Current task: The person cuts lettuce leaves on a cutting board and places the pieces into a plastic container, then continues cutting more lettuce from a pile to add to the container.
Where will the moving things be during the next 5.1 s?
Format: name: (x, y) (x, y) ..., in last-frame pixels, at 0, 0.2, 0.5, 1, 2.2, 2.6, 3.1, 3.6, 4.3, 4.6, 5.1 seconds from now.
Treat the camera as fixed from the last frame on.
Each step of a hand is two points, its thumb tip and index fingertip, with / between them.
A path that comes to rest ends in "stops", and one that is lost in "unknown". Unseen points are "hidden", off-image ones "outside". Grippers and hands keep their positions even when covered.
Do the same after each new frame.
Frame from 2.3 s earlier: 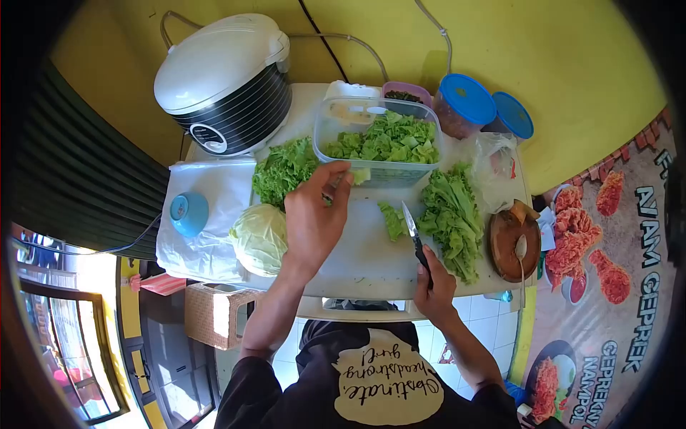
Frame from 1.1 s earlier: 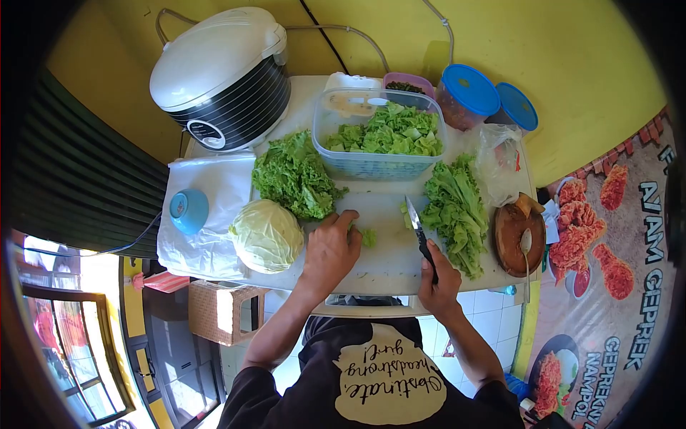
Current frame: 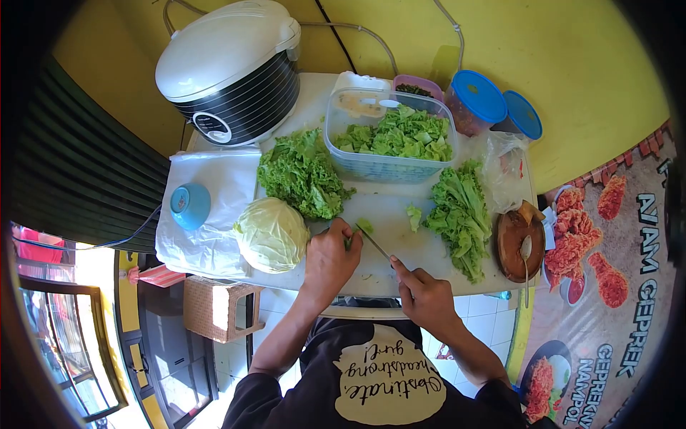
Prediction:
black-handled knife: (387, 255) (386, 256) (374, 247) (392, 260) (386, 263) (379, 258) (393, 275) (389, 269) (415, 247) (419, 244) (421, 240)
lettuce leaf strip: (359, 231) (357, 231) (355, 233) (355, 234) (361, 235) (360, 235) (361, 236) (358, 245) (364, 234) (363, 232) (390, 218)
left hand: (357, 232)/(346, 234) (355, 235)/(346, 235) (355, 236)/(345, 236) (354, 235)/(346, 235) (356, 243)/(349, 237) (357, 241)/(350, 235) (356, 245)/(350, 239) (348, 249)/(346, 244) (362, 243)/(362, 231) (359, 236)/(361, 223) (387, 223)/(390, 215)
right hand: (403, 282)/(394, 257) (401, 283)/(391, 257) (391, 277)/(381, 248) (405, 288)/(398, 262) (397, 290)/(391, 264) (393, 287)/(385, 258) (407, 302)/(401, 276) (404, 291)/(396, 266) (420, 273)/(421, 247) (426, 267)/(427, 244) (426, 265)/(430, 241)

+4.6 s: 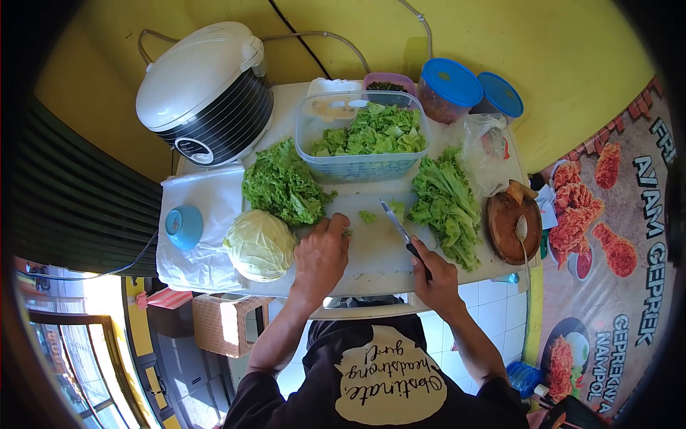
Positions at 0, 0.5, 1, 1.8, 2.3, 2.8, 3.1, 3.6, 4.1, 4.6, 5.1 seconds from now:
black-handled knife: (405, 238) (407, 234) (416, 232) (402, 227) (378, 215) (400, 228) (393, 241) (393, 240) (394, 243) (394, 240) (378, 256)
lettuce leaf strip: (347, 233) (370, 216) hidden hidden hidden hidden hidden hidden hidden hidden hidden
small pale lettuce piece: (398, 211) (398, 211) (398, 211) (379, 230) (340, 230) (375, 214) (368, 219) (367, 219) (367, 219) (366, 219) (348, 225)
left hand: (344, 238)/(345, 224) (369, 222)/(370, 213) (342, 147)/(338, 136) (377, 232)/(379, 224) (348, 243)/(343, 220) (366, 221)/(367, 205) (368, 224)/(365, 215) (370, 223)/(367, 218) (371, 224)/(366, 220) (362, 236)/(356, 211) (340, 235)/(336, 223)
right hand: (416, 260)/(413, 238) (416, 259)/(416, 234) (421, 256)/(421, 235) (398, 253)/(406, 239) (379, 240)/(382, 223) (405, 257)/(407, 225) (406, 273)/(398, 240) (402, 275)/(398, 238) (407, 276)/(400, 242) (409, 275)/(405, 239) (394, 287)/(384, 254)

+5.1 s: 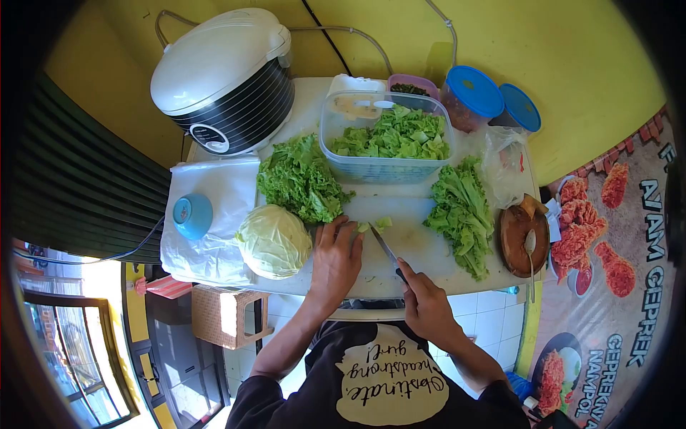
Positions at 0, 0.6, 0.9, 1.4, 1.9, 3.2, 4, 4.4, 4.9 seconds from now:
black-handled knife: (393, 260) (401, 257) (392, 239) (371, 231) (381, 229) (383, 267) (400, 253) (399, 258) (409, 237)
small pale lettuce piece: (366, 226) (371, 230) (382, 247) (369, 245) (367, 242) (358, 239) (363, 237) (374, 237) hidden
left hand: (356, 236)/(354, 224) (360, 237)/(358, 230) (370, 254)/(371, 246) (360, 251)/(359, 241) (360, 242)/(356, 236) (355, 242)/(353, 239) (358, 245)/(353, 228) (380, 246)/(373, 216) (381, 243)/(384, 231)
right hand: (406, 292)/(400, 259) (408, 283)/(405, 254) (394, 256)/(401, 244) (379, 250)/(380, 242) (385, 255)/(385, 231) (393, 299)/(389, 266) (414, 283)/(408, 249) (416, 285)/(409, 255) (420, 265)/(416, 237)

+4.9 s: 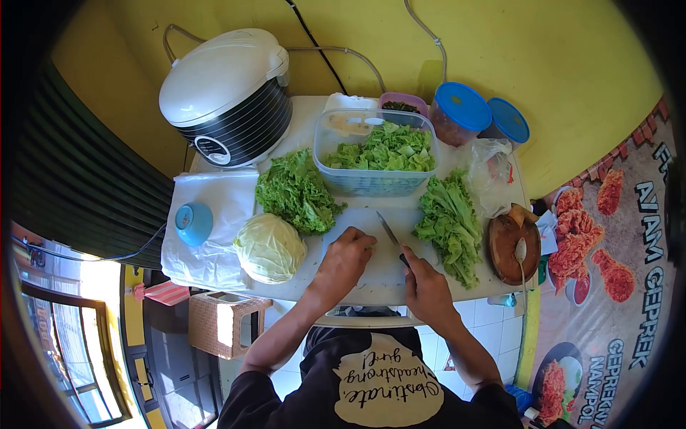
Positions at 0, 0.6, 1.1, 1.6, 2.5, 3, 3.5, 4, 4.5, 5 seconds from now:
black-handled knife: (398, 247) (399, 249) (411, 253) (479, 218) (436, 234) (422, 233) (407, 236) (408, 233) (389, 254) (387, 256)
large lettuce leaf: hidden hidden hidden hidden (386, 256) (385, 262) (367, 265) (367, 251) stops
left hand: (371, 252)/(374, 240) (360, 164)/(365, 152) (355, 171)/(360, 154) (373, 254)/(376, 240) (384, 274)/(396, 244) (373, 264)/(378, 255) (375, 255)/(365, 246) (366, 247)/(358, 235) (360, 243)/(359, 232) (357, 245)/(364, 239)
right hand: (409, 274)/(405, 246) (409, 277)/(406, 245) (419, 277)/(420, 257) (476, 231)/(481, 224) (417, 254)/(419, 252) (394, 257)/(399, 244) (382, 262)/(385, 254) (390, 255)/(392, 252) (400, 284)/(394, 251) (400, 287)/(391, 254)

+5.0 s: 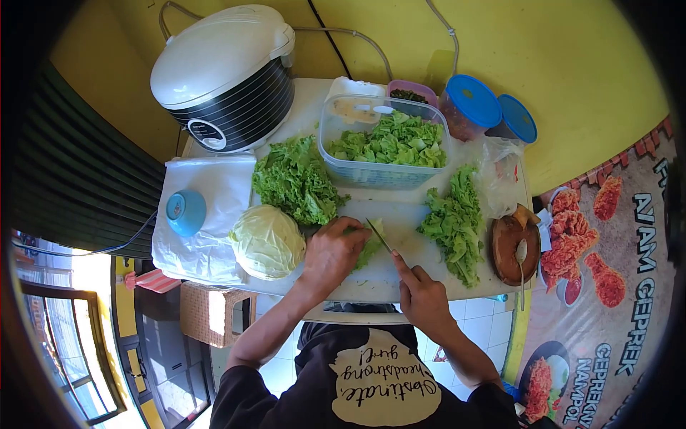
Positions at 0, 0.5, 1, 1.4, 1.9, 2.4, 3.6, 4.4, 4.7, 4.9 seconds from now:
black-handled knife: (390, 252) (385, 246) (388, 250) (407, 275) (376, 218) (514, 192) (394, 219) (383, 250) (380, 245) (379, 242)
left hand: (359, 240)/(368, 234) (362, 240)/(367, 234) (364, 238)/(366, 234) (361, 241)/(366, 234) (355, 254)/(345, 239) (357, 251)/(346, 243) (370, 244)/(369, 221) (364, 236)/(353, 218) unknown
right hand: (402, 284)/(395, 251) (398, 277)/(390, 245) (401, 280)/(391, 247) (422, 303)/(413, 276) (386, 236)/(385, 221) (489, 195)/(491, 194) (393, 233)/(398, 218) (398, 283)/(387, 251) (395, 277)/(384, 245) (394, 277)/(383, 244)

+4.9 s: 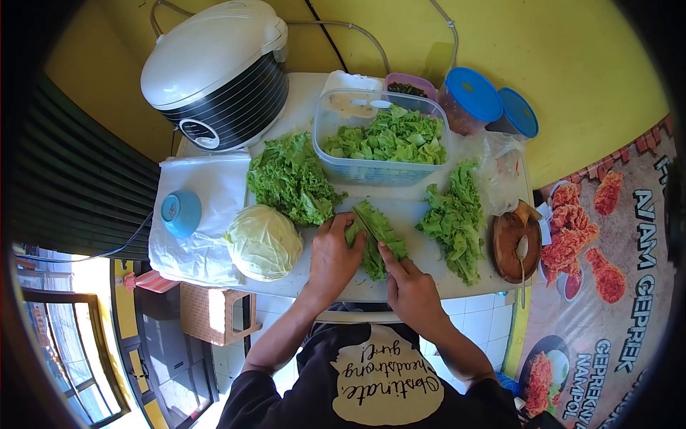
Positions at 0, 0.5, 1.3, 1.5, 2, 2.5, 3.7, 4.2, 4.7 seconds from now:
black-handled knife: (377, 240) (376, 239) (389, 261) (391, 266) (394, 263) (427, 298) (401, 272) (388, 267) (381, 259)
large lettuce leaf: (374, 238) (376, 239) (382, 248) (382, 248) (382, 241) (379, 244) (346, 233) (351, 240) (351, 239)
left hand: (363, 234)/(352, 217) (362, 233)/(352, 218) (363, 243)/(366, 219) (364, 243)/(368, 221) (364, 232)/(360, 212) (358, 240)/(355, 207) (349, 276)/(356, 256) (364, 274)/(360, 243) (367, 271)/(356, 239)
right hand: (393, 276)/(382, 243) (391, 280)/(380, 240) (403, 300)/(395, 263) (406, 306)/(398, 268) (413, 298)/(402, 268) (448, 324)/(435, 298) (414, 292)/(409, 266) (402, 292)/(395, 263) (391, 288)/(387, 257)

